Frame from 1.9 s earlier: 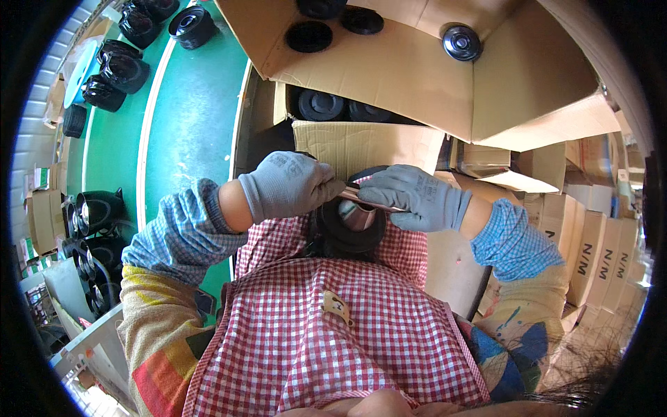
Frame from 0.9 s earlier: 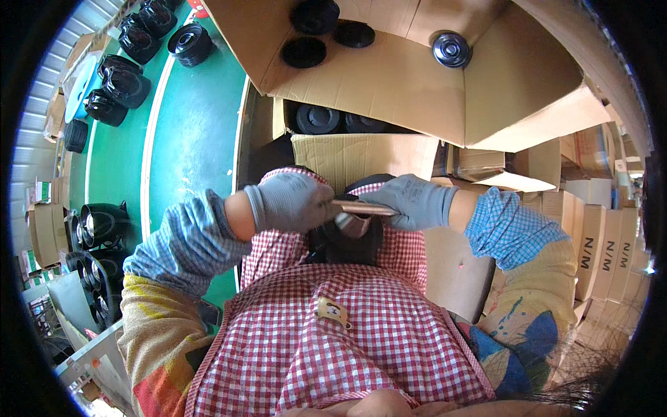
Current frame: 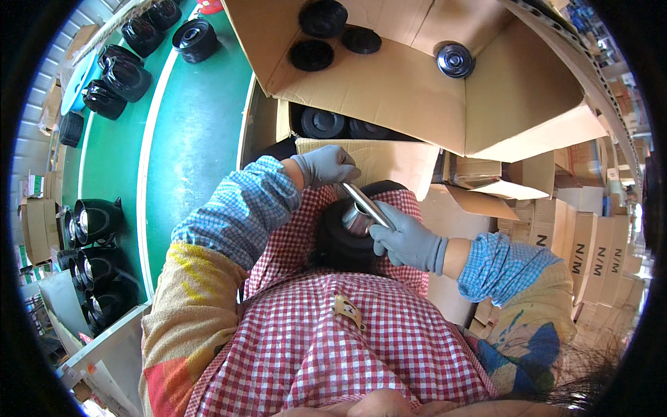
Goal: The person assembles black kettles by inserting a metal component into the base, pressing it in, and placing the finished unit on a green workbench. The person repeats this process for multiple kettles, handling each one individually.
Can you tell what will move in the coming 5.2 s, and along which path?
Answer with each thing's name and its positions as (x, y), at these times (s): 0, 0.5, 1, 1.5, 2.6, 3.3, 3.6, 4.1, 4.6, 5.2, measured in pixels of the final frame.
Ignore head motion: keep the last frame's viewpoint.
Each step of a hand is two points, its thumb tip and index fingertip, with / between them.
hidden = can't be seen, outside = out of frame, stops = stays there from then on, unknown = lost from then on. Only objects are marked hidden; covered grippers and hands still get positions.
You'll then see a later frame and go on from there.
metal T-handle wrench: (365, 210) (366, 206) (400, 103) (406, 92) (412, 95) stops
black kettle: (347, 238) (347, 238) (343, 228) (324, 219) (109, 147) (104, 117) stops
black kettle: (98, 220) (98, 220) (98, 220) (98, 220) (98, 220) (98, 220) (99, 205) (297, 196) (346, 233) (340, 218)
left hand: (357, 172)/(341, 180) (374, 179)/(366, 181) (299, 264)/(314, 264) (289, 244)/(294, 235) (115, 159)/(118, 156) (114, 171)/(97, 173) (108, 212)/(98, 202) (298, 232)/(299, 204) (359, 268)/(351, 246) (311, 184)/(314, 178)
right hand: (369, 230)/(362, 214) (361, 229)/(363, 219) (401, 115)/(400, 113) (415, 104)/(416, 97) (411, 162)/(406, 153) (399, 179)/(400, 170) (385, 175)/(384, 163) (320, 171)/(314, 137) (357, 200)/(346, 184) (392, 80)/(394, 77)

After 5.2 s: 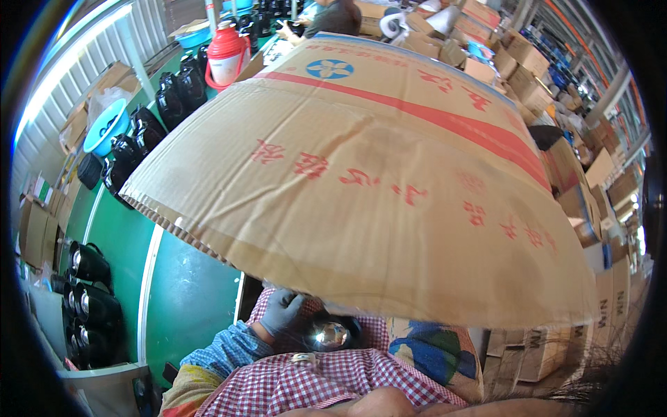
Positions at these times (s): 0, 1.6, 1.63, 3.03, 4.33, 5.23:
black kettle: (329, 329) (333, 362) (333, 362) (335, 359) (332, 356) (327, 351)
left hand: (305, 299)/(308, 294) (326, 332)/(333, 332) (326, 332)/(333, 332) (334, 355)/(335, 308) (344, 319)/(356, 310) (337, 320)/(345, 320)
right hand: (385, 198)/(387, 194) (345, 340)/(351, 343) (345, 341)/(351, 343) (350, 336)/(350, 311) (337, 371)/(315, 334) (355, 267)/(371, 234)

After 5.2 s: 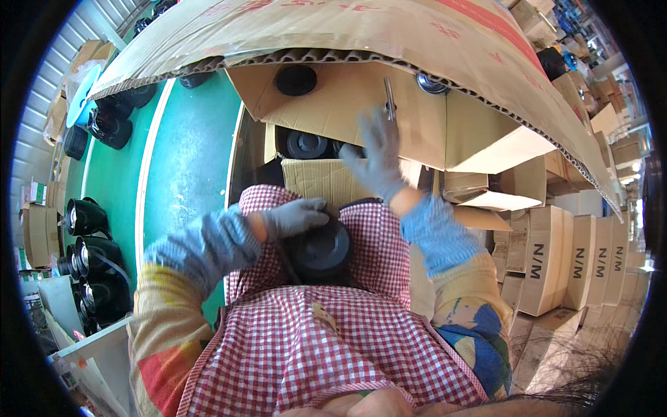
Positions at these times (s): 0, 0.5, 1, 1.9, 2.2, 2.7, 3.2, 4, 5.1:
metal T-handle wrench: (390, 100) (341, 169) (326, 235) (322, 228) (309, 218) (323, 214) (390, 115) (395, 123) (395, 123)
black kettle: (320, 256) (324, 256) (324, 256) (324, 256) (324, 256) (324, 256) (313, 241) (284, 218) (325, 259)
round black base cap: (320, 244) (308, 247) (308, 247) (308, 247) (308, 247) (308, 247) (314, 219) hidden (326, 241)
left hand: (328, 221)/(338, 220) (275, 184)/(280, 156) (298, 222)/(299, 212) (327, 179)/(328, 179) (367, 286)/(376, 264) (376, 269)/(379, 251) (291, 260)/(304, 223) (232, 219)/(249, 206) (304, 214)/(312, 204)
right hand: (344, 160)/(359, 122) (375, 188)/(362, 163) (359, 241)/(341, 215) (332, 235)/(300, 200) (364, 190)/(311, 185) (305, 184)/(299, 187) (405, 111)/(417, 119) (331, 281)/(345, 192) (356, 239)/(347, 193)

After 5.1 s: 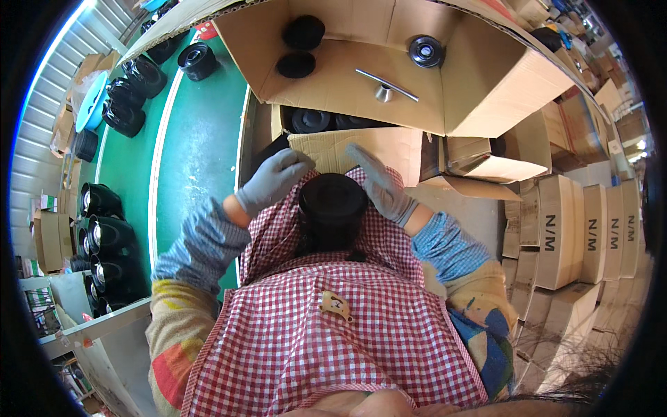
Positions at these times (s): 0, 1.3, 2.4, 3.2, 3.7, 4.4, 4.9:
metal T-handle wrench: (386, 88) hidden (327, 174) (327, 177) (327, 152) (327, 155) (339, 152)
left hand: (310, 175)/(317, 166) (350, 165)/(354, 162) (312, 164)/(321, 156) (331, 162)/(328, 166) (318, 139)/(323, 126) (383, 220)/(371, 213) (328, 202)/(318, 208)
right hand: (361, 190)/(349, 151) (344, 148)/(337, 117) (350, 188)/(346, 170) (344, 208)/(322, 167) (363, 134)/(324, 130) (325, 153)/(321, 159) (355, 167)/(362, 180)

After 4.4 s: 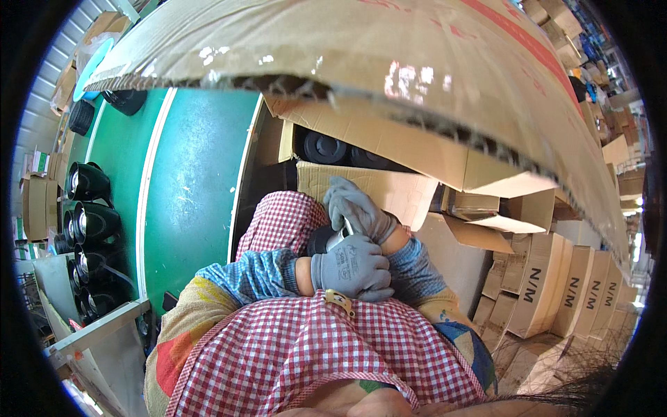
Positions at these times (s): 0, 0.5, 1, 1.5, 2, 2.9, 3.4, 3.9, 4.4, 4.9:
metal T-handle wrench: (345, 229) (359, 231) (423, 128) stops
black kettle: (321, 242) (321, 242) (321, 242) (332, 249) (331, 281) (218, 232) (212, 225) (250, 228) (300, 259) (335, 269)
round black base cap: (324, 237) (324, 237) (324, 237) (337, 229) (359, 294) (269, 247) (262, 231) (292, 235) (340, 267) (340, 252)
left hand: (386, 293)/(375, 282) (339, 285)/(327, 283) (269, 251)/(280, 232) (301, 282)/(295, 265) (272, 274)/(262, 247) (203, 248)/(212, 233) (199, 241)/(209, 228) (229, 237)/(241, 231) (260, 241)/(272, 247) (305, 278)/(299, 257)
right hand: (338, 205)/(332, 208) (367, 227)/(369, 234) (426, 128)/(429, 141) (356, 178)/(363, 153) (363, 296)/(349, 238) (327, 271)/(324, 219) (333, 264)/(331, 224) (336, 261)/(333, 226) (366, 243)/(371, 193) (361, 230)/(360, 221)

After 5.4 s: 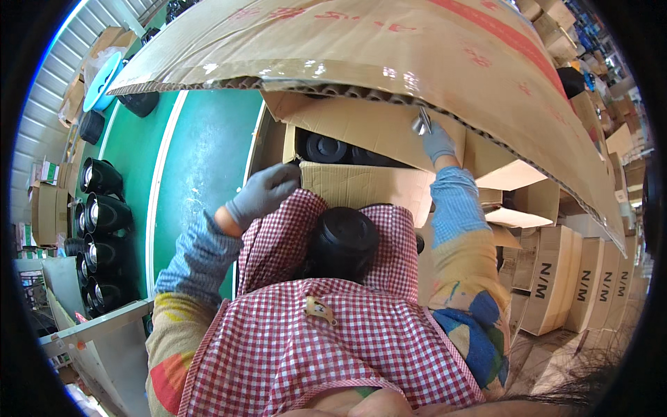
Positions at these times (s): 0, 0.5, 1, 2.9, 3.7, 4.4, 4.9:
metal T-handle wrench: (422, 122) (353, 214) (357, 223) (410, 126) (419, 119) (426, 114) (426, 114)
black kettle: (343, 246) (343, 246) (343, 246) (336, 242) (118, 135) (124, 123) (124, 123)
black kettle: (101, 177) (101, 177) (101, 177) (101, 177) (101, 177) (100, 172) (100, 138)
left hand: (294, 185)/(298, 174) (329, 189)/(337, 180) (335, 198)/(335, 194) (303, 274)/(297, 258) (144, 137)/(144, 137) (101, 168)/(94, 165) (103, 161)/(98, 144)
right hand: (422, 134)/(428, 123) (380, 228)/(371, 213) (377, 233)/(372, 218) (412, 138)/(413, 124) (390, 215)/(392, 203) (388, 218)/(392, 214) (370, 216)/(372, 198)

